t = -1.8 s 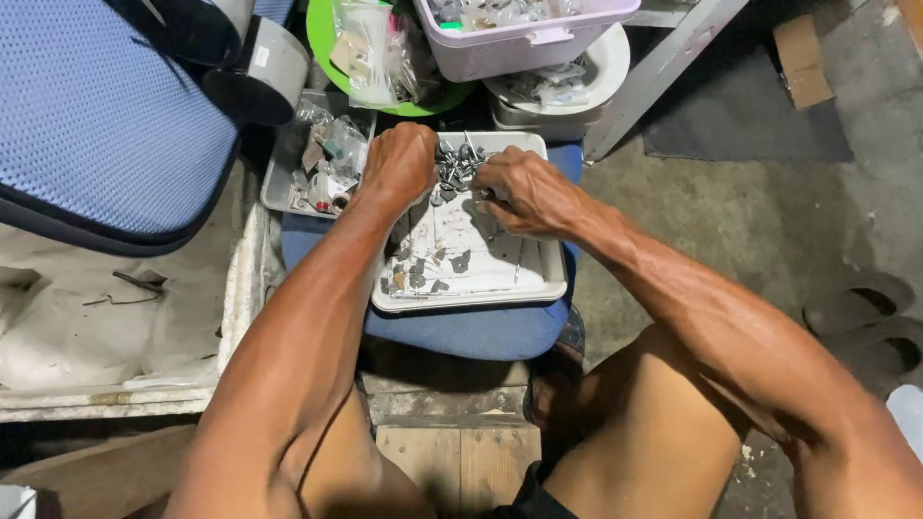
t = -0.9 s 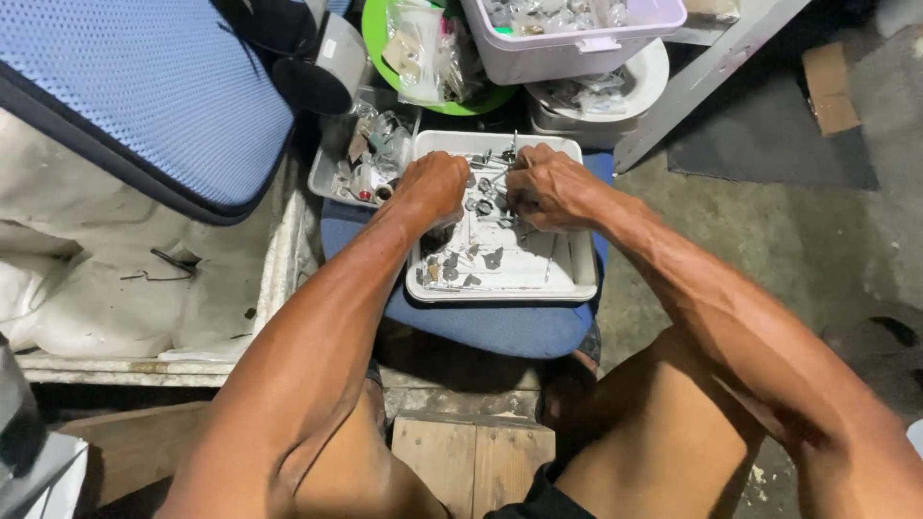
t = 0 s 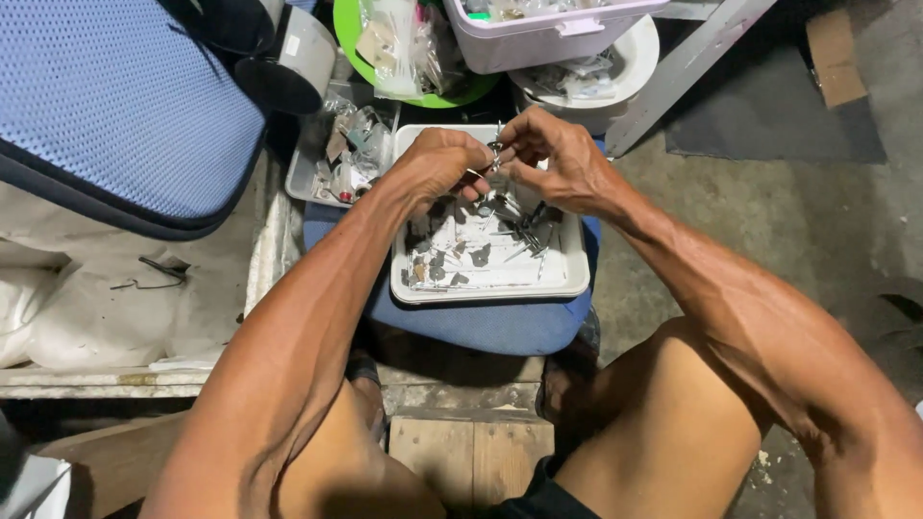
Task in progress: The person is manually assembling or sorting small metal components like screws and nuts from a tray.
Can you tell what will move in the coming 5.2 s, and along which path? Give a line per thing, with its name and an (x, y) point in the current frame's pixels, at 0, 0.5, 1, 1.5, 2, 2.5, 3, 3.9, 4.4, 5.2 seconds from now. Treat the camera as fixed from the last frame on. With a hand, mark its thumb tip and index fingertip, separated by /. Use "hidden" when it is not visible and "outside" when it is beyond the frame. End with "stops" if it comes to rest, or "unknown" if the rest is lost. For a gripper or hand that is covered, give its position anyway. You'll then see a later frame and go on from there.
small metal component with wire leads: hidden hidden hidden hidden (485, 192) (485, 169) (494, 186) hidden hidden hidden
small metal component with wire leads: hidden hidden hidden hidden hidden hidden hidden hidden (510, 221) (505, 189)
left hand: (486, 163)/(493, 164) (493, 173)/(490, 183) (467, 246)/(466, 247) (514, 237)/(510, 229) (474, 195)/(477, 197) (478, 166)/(480, 169) (478, 177)/(479, 184) (452, 211)/(459, 208) (464, 218)/(466, 206) (480, 198)/(478, 211)
right hand: (507, 168)/(505, 142) (511, 158)/(517, 148) (523, 176)/(520, 164) (526, 176)/(523, 166) (521, 184)/(517, 164) (494, 173)/(492, 153) (494, 190)/(522, 196) (513, 228)/(507, 212) (519, 230)/(516, 222) (521, 187)/(512, 173)

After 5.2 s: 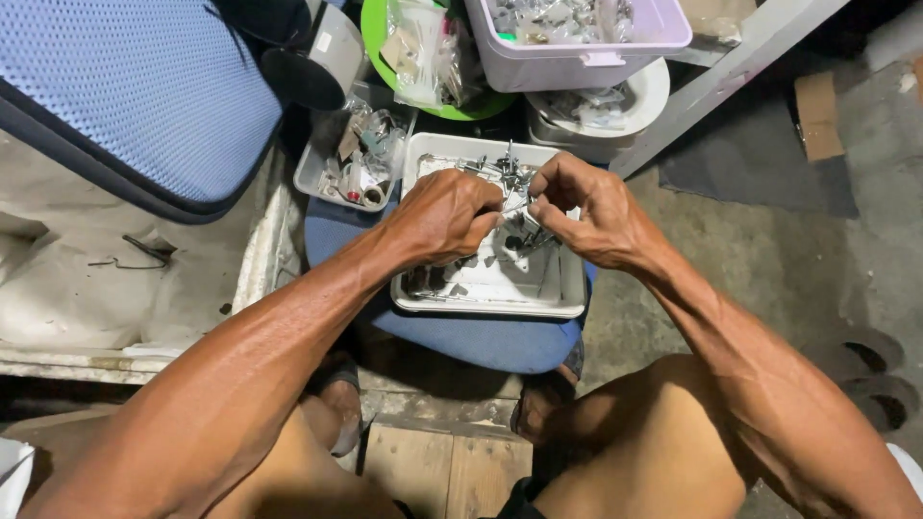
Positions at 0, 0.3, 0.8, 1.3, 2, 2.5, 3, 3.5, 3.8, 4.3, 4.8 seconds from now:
small metal component with wire leads: (522, 206) (519, 209) (533, 201) (534, 188) hidden hidden hidden hidden hidden hidden hidden
small metal component with wire leads: hidden hidden hidden hidden hidden hidden hidden (496, 200) (503, 199) (501, 187) (510, 179)
left hand: (495, 212)/(491, 225) (506, 203)/(502, 216) (509, 199)/(514, 207) (530, 213)/(536, 192) (516, 230)/(511, 199) (482, 234)/(480, 221) (473, 228)/(475, 222) (491, 189)/(488, 184) (487, 186)/(495, 177) (494, 180)/(497, 168) (505, 177)/(511, 167)
right hand: (538, 206)/(531, 192) (529, 216)/(522, 206) (546, 204)/(544, 193) (545, 197)/(542, 188) (560, 219)/(555, 220) (553, 210)/(552, 208) (562, 220)/(557, 220) (534, 209)/(532, 208) (520, 204)/(520, 207) (497, 200)/(499, 203) (512, 184)/(515, 150)

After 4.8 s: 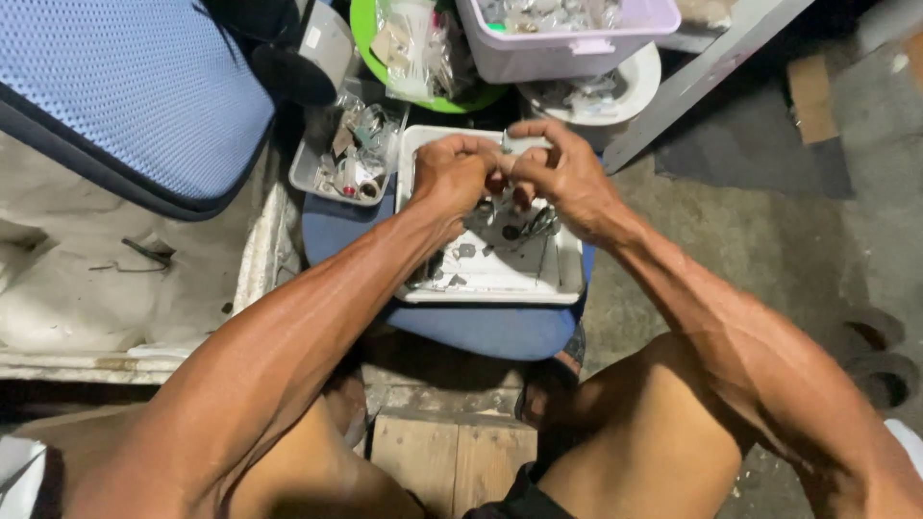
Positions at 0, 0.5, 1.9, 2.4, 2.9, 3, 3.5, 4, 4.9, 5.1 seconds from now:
small metal component with wire leads: (502, 167) (492, 189) (515, 182) (512, 179) hidden hidden hidden hidden hidden hidden
left hand: (497, 166)/(503, 155) (486, 186)/(488, 181) (487, 196)/(492, 208) (501, 186)/(506, 199) (471, 211)/(474, 201) (474, 210)/(477, 207) (495, 208)/(496, 209) (505, 188)/(509, 193) (484, 211)/(495, 192) (462, 203)/(467, 196)
right hand: (503, 172)/(506, 138) (494, 194)/(501, 184) (527, 188)/(521, 172) (523, 185)/(512, 178) (533, 201)/(536, 195) (541, 206)/(539, 203) (546, 206)/(541, 204) (542, 184)/(538, 173) (535, 184)/(526, 184) (517, 211)/(517, 215)

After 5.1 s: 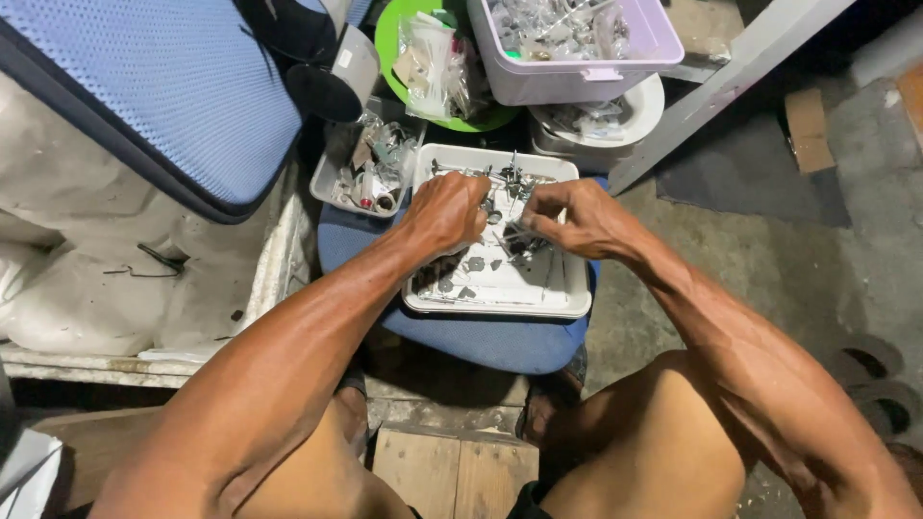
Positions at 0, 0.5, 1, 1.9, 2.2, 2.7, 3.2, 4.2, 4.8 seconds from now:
left hand: (474, 216)/(478, 209) (470, 215)/(465, 211) (497, 204)/(498, 213) (499, 211)/(498, 210) (527, 212)/(524, 203) (476, 227)/(478, 208) (493, 219)/(500, 202) (505, 206)/(501, 200) (500, 215)/(497, 210)
right hand: (528, 224)/(528, 227) (502, 223)/(496, 215) (535, 193)/(528, 171) (509, 206)/(517, 196) (519, 216)/(525, 202) (524, 234)/(526, 226) (533, 234)/(526, 230) (531, 199)/(530, 191) (537, 239)/(535, 238)

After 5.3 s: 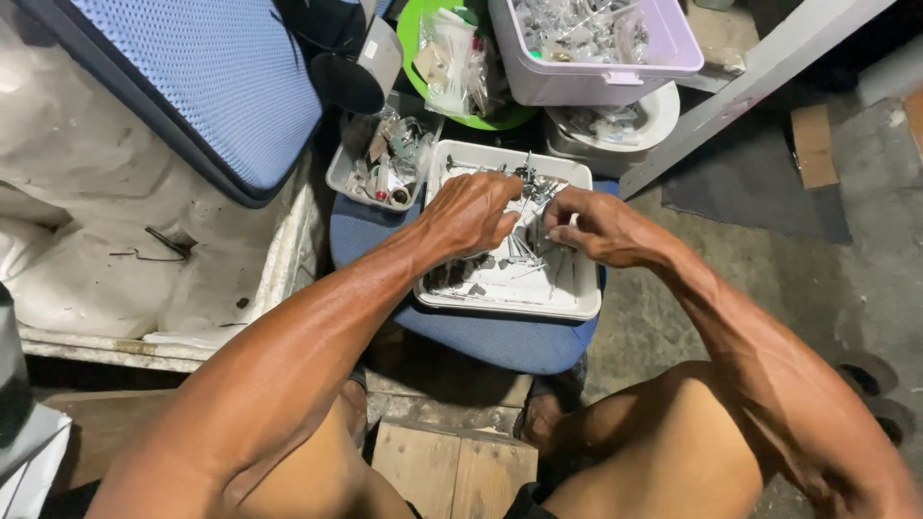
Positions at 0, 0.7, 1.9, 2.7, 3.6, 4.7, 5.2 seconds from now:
left hand: (509, 214)/(515, 207) (519, 206)/(519, 218) (505, 212)/(501, 216) (517, 217)/(524, 208) (509, 212)/(505, 216) (505, 229)/(502, 220) (504, 227)/(504, 212)
right hand: (551, 235)/(549, 230) (549, 204)/(545, 189) (550, 226)/(542, 221) (551, 227)/(541, 223) (546, 210)/(540, 201) (564, 223)/(563, 226) (564, 230)/(561, 227)

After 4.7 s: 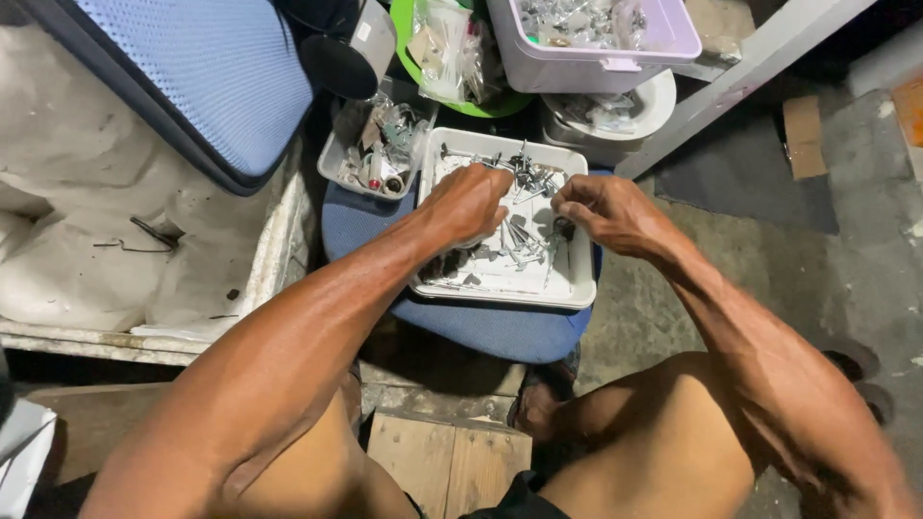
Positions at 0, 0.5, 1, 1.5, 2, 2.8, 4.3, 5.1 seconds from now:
small metal component with wire leads: hidden (557, 213) (550, 197) (534, 210) (538, 199) hidden hidden hidden
dark disc component with wire leads: hidden hidden hidden hidden hidden hidden (560, 171) (529, 176)
left hand: (500, 217)/(497, 208) (499, 214)/(499, 199) (517, 206)/(523, 211) (520, 212)/(517, 222) (526, 215)/(525, 205) (489, 205)/(492, 198) (533, 177)/(534, 183) (533, 196)/(530, 170)
right hand: (560, 211)/(559, 213) (560, 218)/(556, 215) (565, 200)/(557, 184) (534, 214)/(531, 205) (549, 201)/(547, 198) (547, 211)/(545, 193) (567, 164)/(563, 158) (528, 173)/(535, 175)

